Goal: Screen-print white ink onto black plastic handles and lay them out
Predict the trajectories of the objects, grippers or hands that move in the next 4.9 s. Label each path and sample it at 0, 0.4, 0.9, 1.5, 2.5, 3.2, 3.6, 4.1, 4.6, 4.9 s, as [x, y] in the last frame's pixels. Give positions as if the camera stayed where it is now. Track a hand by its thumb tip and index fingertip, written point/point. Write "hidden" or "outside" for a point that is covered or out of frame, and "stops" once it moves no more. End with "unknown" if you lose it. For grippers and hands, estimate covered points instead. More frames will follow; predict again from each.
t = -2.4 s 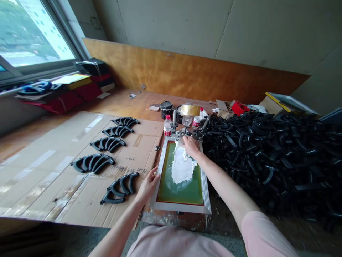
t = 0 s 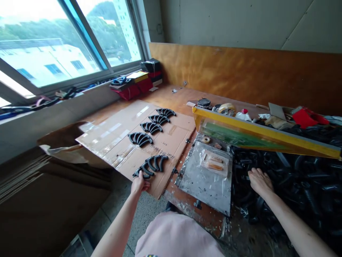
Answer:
yellow-edged screen printing frame: [254, 135] [254, 135] [254, 135] [254, 135] [254, 135] [254, 135] [254, 135] [217, 169] [209, 172] [208, 172]
ink-covered squeegee: hidden hidden hidden hidden hidden hidden hidden [221, 134] [214, 144] [212, 162]
bunch of curved black handles: [155, 164] [155, 164] [155, 164] [152, 162] [133, 157] [127, 154] stops
curved black plastic handle: [146, 170] [146, 170] [146, 170] [138, 165] [125, 156] [119, 152] stops
curved black plastic handle: [141, 175] [140, 174] [139, 172] [134, 169] [120, 157] [115, 152] stops
curved black plastic handle: hidden [217, 160] [214, 160] [212, 160] [212, 160] [212, 160] [209, 159] hidden hidden hidden
left hand: [142, 172]/[148, 180] [145, 173]/[145, 178] [149, 171]/[149, 169] [145, 167]/[145, 167] [134, 169]/[134, 162] [136, 162]/[134, 155] [181, 136]/[182, 130] [185, 150]/[190, 152] [186, 166]/[185, 162] [186, 166]/[186, 162]
right hand: [255, 178]/[250, 177] [220, 164]/[219, 162] [197, 160]/[196, 159] [153, 170]/[155, 165] [132, 166]/[130, 165] [156, 169]/[153, 169] [203, 163]/[203, 152] [243, 167]/[239, 162] [214, 149]/[214, 148] [215, 162]/[214, 164]

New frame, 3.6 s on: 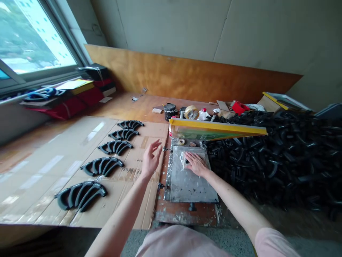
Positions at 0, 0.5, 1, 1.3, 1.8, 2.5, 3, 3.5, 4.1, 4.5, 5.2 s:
yellow-edged screen printing frame: [214, 131] [202, 167] [194, 173] [194, 172] [196, 171] [211, 130] [211, 130] [211, 130] [198, 171] [193, 172] [195, 172]
ink-covered squeegee: hidden [196, 135] [191, 145] [195, 162] [193, 144] hidden hidden hidden [193, 137] [191, 157] [190, 144]
curved black plastic handle: [190, 159] hidden hidden hidden hidden [189, 159] [147, 182] [162, 179] stops
curved black plastic handle: hidden hidden hidden hidden hidden hidden [214, 159] [194, 160] hidden hidden hidden
left hand: [160, 147]/[159, 141] [169, 160]/[173, 160] [172, 176]/[169, 171] [172, 176]/[170, 172] [173, 174]/[169, 168] [184, 164]/[188, 169] [151, 182]/[147, 190] [164, 140]/[167, 142] [171, 170]/[171, 166] [172, 176]/[170, 170] [173, 173]/[169, 167]
right hand: [186, 166]/[184, 155] [217, 156]/[213, 153] [192, 149]/[191, 148] [196, 161]/[196, 163] [192, 149]/[190, 141] [191, 169]/[191, 167] [215, 165]/[214, 160] [199, 163]/[194, 159] [212, 145]/[210, 141] [195, 157]/[192, 159] [192, 148]/[187, 140]

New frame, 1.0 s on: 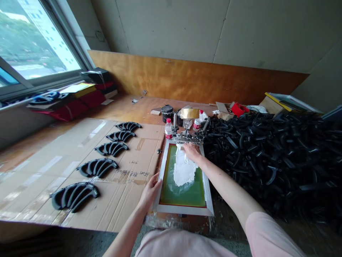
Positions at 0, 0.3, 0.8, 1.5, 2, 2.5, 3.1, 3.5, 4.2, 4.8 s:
yellow-edged screen printing frame: [184, 177] [185, 177] [184, 176] [193, 134] [193, 134] [193, 134] [185, 176] [183, 177] [184, 176] [194, 134]
ink-covered squeegee: [183, 148] [184, 166] [184, 147] hidden hidden hidden [187, 140] [184, 160] [182, 147] hidden
curved black plastic handle: hidden hidden hidden [180, 163] [138, 185] stops
curved black plastic handle: hidden hidden hidden hidden [209, 163] [186, 163] hidden hidden hidden [186, 162]
left hand: [161, 179]/[161, 174] [162, 180]/[161, 175] [161, 178]/[160, 171] [173, 168]/[178, 174] [143, 185]/[139, 193] [151, 143]/[156, 145] [159, 174]/[161, 170] [162, 180]/[161, 174] [161, 177]/[160, 171] [162, 146]/[166, 146]
right hand: [185, 152]/[184, 151] [188, 165]/[188, 167] [184, 152]/[182, 144] [182, 173]/[183, 171] [210, 169]/[210, 163] [192, 167]/[187, 163] [205, 149]/[204, 144] [188, 161]/[185, 162] [184, 151]/[180, 143] [189, 165]/[189, 162]

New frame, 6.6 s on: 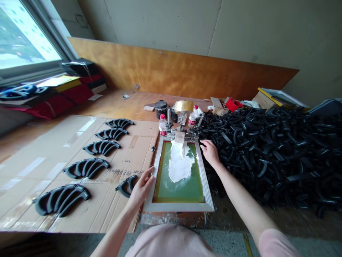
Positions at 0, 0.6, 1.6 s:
yellow-edged screen printing frame: [180, 173] [179, 173] [188, 132]
ink-covered squeegee: [180, 138] [180, 159] hidden
left hand: [154, 176]/[153, 169] [156, 178]/[156, 173] [145, 129]/[154, 134]
right hand: [200, 146]/[198, 141] [183, 159]/[181, 161] [190, 160]/[189, 155]

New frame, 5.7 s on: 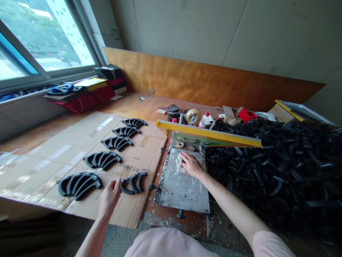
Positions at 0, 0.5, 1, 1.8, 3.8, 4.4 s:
yellow-edged screen printing frame: [206, 137] [201, 146] [185, 178] [186, 178] [200, 135] [202, 135]
ink-covered squeegee: hidden [190, 132] [186, 146] [186, 164] hidden hidden
curved black plastic handle: [185, 163] [189, 164] hidden hidden [118, 190] [116, 189]
curved black plastic handle: hidden hidden hidden hidden [210, 169] [186, 164]
left hand: [121, 182]/[121, 190] [156, 135]/[168, 140] [163, 176]/[163, 171] [164, 176]/[164, 173] [122, 184]/[118, 194] [158, 127]/[165, 136]
right hand: [183, 162]/[181, 154] [211, 162]/[209, 156] [188, 149]/[187, 143] [188, 166]/[187, 166] [209, 170]/[210, 168] [185, 168]/[183, 162]

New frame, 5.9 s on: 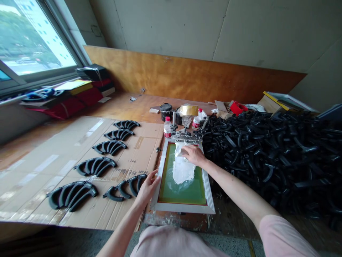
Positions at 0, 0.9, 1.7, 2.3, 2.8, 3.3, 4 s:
yellow-edged screen printing frame: [183, 175] [197, 133] stops
curved black plastic handle: [112, 195] [112, 195] [112, 195] [112, 195] [106, 196] [103, 197] [101, 191]
curved black plastic handle: hidden [169, 171] [104, 202] [103, 200] [98, 203] [99, 204] [101, 195]
left hand: [160, 177]/[160, 172] [171, 173]/[175, 177] [108, 201]/[112, 210] [117, 197]/[114, 194] [115, 199]/[115, 199] [117, 201]/[117, 200] [120, 198]/[116, 192]
right hand: [183, 157]/[180, 152] [176, 174]/[175, 173] [217, 181]/[214, 180] [186, 163]/[182, 160] [134, 194]/[138, 189] [131, 192]/[134, 189] [130, 191]/[130, 191]

